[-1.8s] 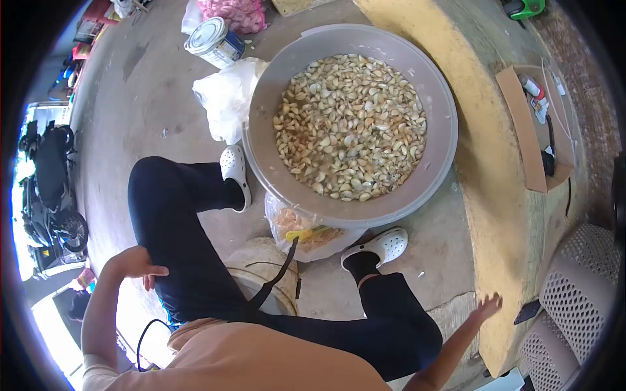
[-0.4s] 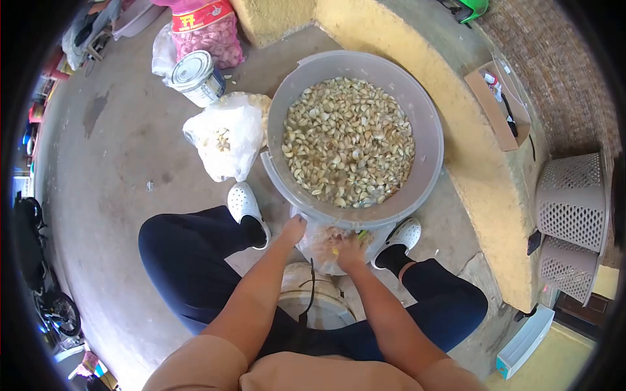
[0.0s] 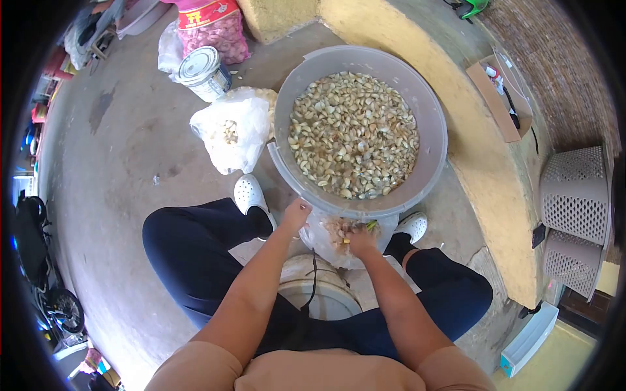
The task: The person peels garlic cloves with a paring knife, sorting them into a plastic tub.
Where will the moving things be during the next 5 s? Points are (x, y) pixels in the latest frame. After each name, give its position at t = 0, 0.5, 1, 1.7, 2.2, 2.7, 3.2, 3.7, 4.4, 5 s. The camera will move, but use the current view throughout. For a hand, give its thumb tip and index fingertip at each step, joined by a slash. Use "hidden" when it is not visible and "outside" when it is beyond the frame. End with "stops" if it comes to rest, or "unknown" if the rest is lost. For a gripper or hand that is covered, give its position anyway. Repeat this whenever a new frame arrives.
yellow-green utility knife: (360, 232) (370, 229) hidden hidden (282, 148) (265, 152) (294, 172) (291, 170) (296, 172) (302, 174)
white plastic bag of peeled garlic: (231, 131) (231, 131) (231, 131) (231, 131) (234, 133) (233, 134) (244, 143) (243, 146) (243, 142) (249, 148)
clear plastic bag of garlic skins: (340, 238) (337, 240) (331, 236) (330, 233) (303, 206) stops
left hand: (311, 209)/(307, 206) (308, 209)/(303, 198) (282, 207)/(281, 196) (200, 127)/(203, 126) (224, 148)/(224, 141) (234, 168)/(236, 160) (227, 162)/(225, 165) (229, 151)/(228, 151) (228, 161)/(231, 158) (216, 151)/(217, 154)
right hand: (351, 240)/(347, 233) (367, 235)/(364, 228) (355, 243)/(351, 242) (348, 229)/(351, 228) (277, 149)/(278, 136) (249, 139)/(247, 129) (280, 148)/(278, 146) (276, 148)/(275, 146) (285, 150)/(282, 148) (291, 150)/(288, 150)

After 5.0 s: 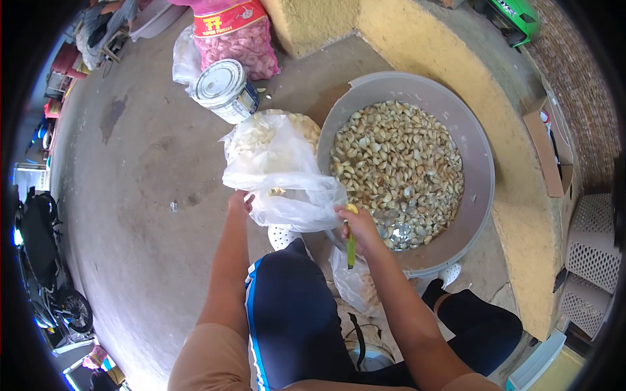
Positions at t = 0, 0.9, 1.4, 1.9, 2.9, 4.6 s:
yellow-green utility knife: (351, 239) (365, 236) (365, 246) (372, 238) (361, 226) (538, 239)
white plastic bag of peeled garlic: (282, 188) (278, 182) (269, 190) (268, 190) (267, 183) (278, 184)
left hand: (242, 187)/(244, 189) (198, 179)/(202, 180) (182, 187)/(195, 181) (164, 208)/(182, 199) (246, 124)/(247, 108) unknown
right hand: (341, 212)/(336, 209) (359, 204)/(362, 199) (362, 205)/(358, 205) (383, 192)/(374, 196) (357, 191)/(353, 198) (536, 254)/(531, 235)

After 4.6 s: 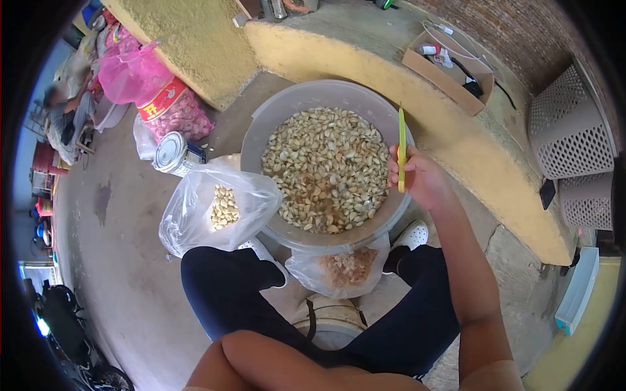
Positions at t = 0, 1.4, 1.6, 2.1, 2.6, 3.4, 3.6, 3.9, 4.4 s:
yellow-green utility knife: (402, 151) (401, 156) (395, 172) (368, 212) (380, 206) (384, 207) (382, 207) (386, 203) (382, 194)
garlic clove: hidden hidden (351, 193) (338, 200) (358, 194) (363, 192) (362, 194) (369, 185) (362, 179)
left hand: outside (339, 221)/(340, 221) (349, 194)/(353, 197) (331, 196)/(337, 184) (344, 190)/(342, 187) (357, 199)/(354, 194) (354, 200)/(354, 195) (353, 207)/(354, 203) (356, 189)/(350, 176)
right hand: (406, 166)/(393, 152) (401, 149)/(393, 147) (389, 162)/(383, 165) (344, 206)/(346, 196) (358, 199)/(359, 188) (374, 183)/(367, 183) (366, 190)/(362, 189) (377, 180)/(369, 180) (366, 183)/(364, 173)

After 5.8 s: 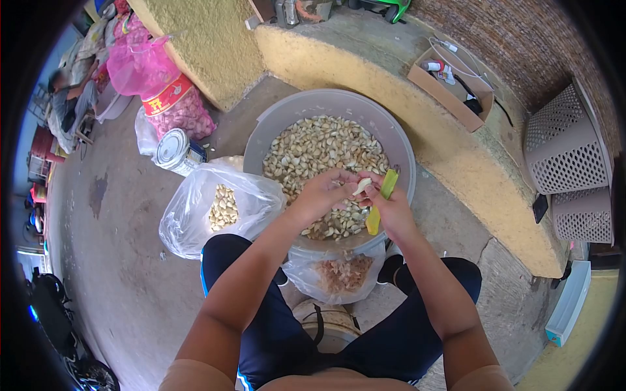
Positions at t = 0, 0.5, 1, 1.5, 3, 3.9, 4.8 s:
yellow-green utility knife: (381, 200) (377, 202) (370, 205) (373, 204) (376, 204) (372, 204) (367, 200)
garlic clove: (363, 186) (358, 188) (355, 189) (353, 190) stops
left hand: (355, 188)/(354, 180) (351, 190)/(349, 188) (348, 192)/(343, 189) (351, 191)/(353, 182) (349, 189)/(346, 186) (349, 184)/(347, 180) (345, 190)/(342, 186)
right hand: (367, 187)/(360, 174) (363, 189)/(356, 176) (353, 195)/(350, 183) (354, 197)/(354, 185) (358, 194)/(357, 185) (353, 200)/(358, 198) (351, 203)/(354, 197)

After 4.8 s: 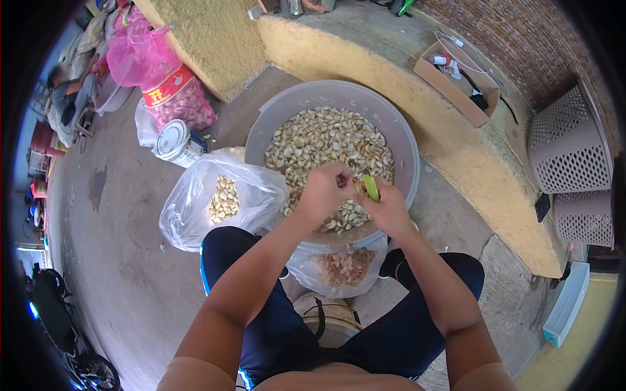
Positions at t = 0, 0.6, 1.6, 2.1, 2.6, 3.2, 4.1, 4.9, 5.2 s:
yellow-green utility knife: (373, 194) (377, 192) (378, 200) (387, 199) (385, 204) (386, 210) (399, 207) (299, 208) (256, 189)
garlic clove: (356, 184) (359, 186) (357, 185) (367, 173) (364, 185) (365, 190) (380, 191) hidden hidden
left hand: (350, 182)/(347, 179) (352, 184)/(350, 179) (349, 179)/(352, 181) (357, 179)/(356, 176) (354, 180)/(353, 179) (355, 188)/(355, 182) (345, 275)/(350, 272) (348, 273)/(355, 269) (348, 273)/(349, 268)
right hand: (357, 196)/(359, 190) (361, 195)/(366, 187) (360, 189)/(360, 182) (371, 179)/(372, 170) (369, 184)/(367, 180) (367, 189)/(362, 185) (380, 188)/(378, 181) (299, 220)/(305, 216) (252, 203)/(261, 198)

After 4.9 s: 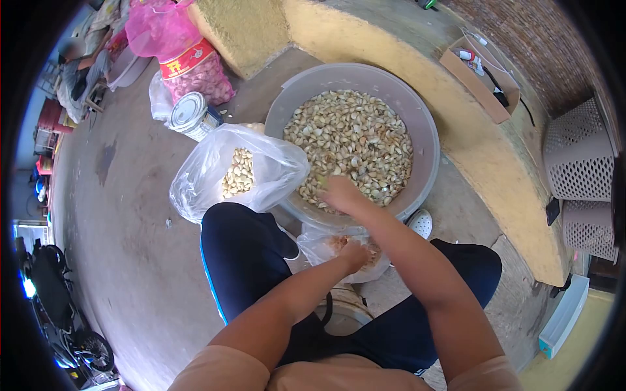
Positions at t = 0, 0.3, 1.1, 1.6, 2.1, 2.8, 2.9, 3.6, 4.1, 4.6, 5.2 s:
yellow-green utility knife: (322, 183) (282, 157) (442, 195) (444, 191) (440, 192) (429, 173) (429, 171) (434, 193) (438, 190) (435, 194) (424, 201)
garlic clove: hidden hidden hidden hidden hidden (409, 170) (415, 169) (411, 171) (414, 170) (409, 172) (398, 187)
left hand: (362, 257)/(369, 253) (362, 257)/(363, 252) (329, 196)/(328, 192) (333, 195)/(333, 190) (330, 192)/(327, 192) (403, 163)/(402, 162) (410, 166)/(410, 163) (393, 201)/(393, 197) (373, 254)/(371, 252) (402, 169)/(405, 164) (388, 184)/(387, 179)
right hand: (322, 195)/(327, 192) (276, 172)/(286, 168) (440, 199)/(438, 196) (439, 194)/(443, 194) (435, 196)/(439, 194) (421, 176)/(424, 172) (419, 173)/(421, 169) (417, 173)/(414, 175) (420, 172)/(415, 170) (417, 172)/(411, 176) (402, 185)/(396, 185)

